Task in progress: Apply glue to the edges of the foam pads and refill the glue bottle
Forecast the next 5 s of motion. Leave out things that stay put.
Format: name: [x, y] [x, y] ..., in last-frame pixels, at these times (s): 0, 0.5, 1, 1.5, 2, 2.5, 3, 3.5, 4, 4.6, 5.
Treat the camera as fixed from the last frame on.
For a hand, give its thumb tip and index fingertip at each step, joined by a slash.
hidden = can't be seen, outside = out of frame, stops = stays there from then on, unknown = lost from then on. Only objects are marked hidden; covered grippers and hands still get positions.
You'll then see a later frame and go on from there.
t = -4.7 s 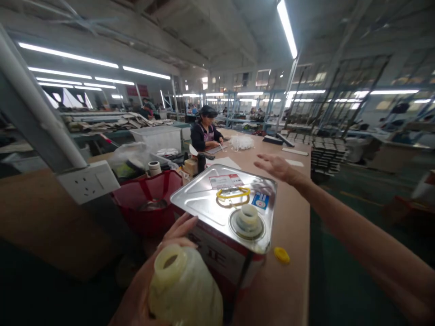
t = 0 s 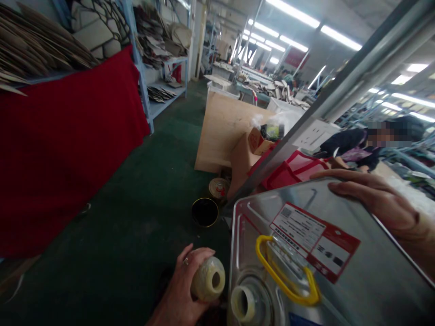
yellowish plastic glue bottle: [207, 279] [209, 285] [208, 289] [204, 295] [202, 294] [199, 291] stops
large metal glue can with yellow handle: [319, 263] [308, 256] [295, 254] [284, 253] [275, 249] [274, 248] [274, 247] stops
left hand: [212, 296]/[213, 256] [212, 296]/[214, 262] [207, 301]/[211, 268] [201, 304]/[207, 272] [201, 306]/[206, 272] [201, 300]/[203, 269] [202, 301]/[203, 271] [201, 300]/[203, 270] [197, 300]/[199, 270] stops
right hand: [328, 183]/[317, 179] [313, 185]/[310, 182] unknown

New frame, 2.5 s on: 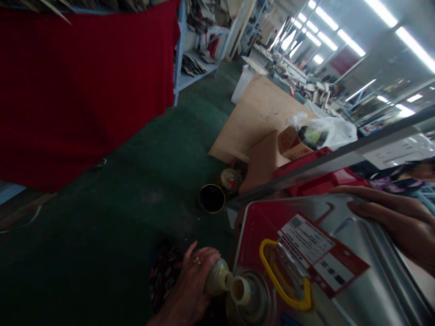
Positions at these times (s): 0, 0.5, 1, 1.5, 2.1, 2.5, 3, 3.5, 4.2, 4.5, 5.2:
large metal glue can with yellow handle: [324, 266] [320, 264] [321, 264] [319, 263] [318, 264] [316, 262] stops
left hand: [216, 287]/[222, 258] [217, 288]/[222, 259] [215, 286]/[221, 258] [210, 284]/[217, 257] [208, 285]/[217, 258] [209, 283]/[218, 258] [209, 281]/[218, 257] [206, 282]/[217, 257] [209, 283]/[217, 257] stops
right hand: [348, 202]/[337, 193] [345, 203]/[334, 194] [346, 203]/[335, 194] [343, 204]/[333, 192] [341, 204]/[329, 193] [338, 203]/[327, 191] stops

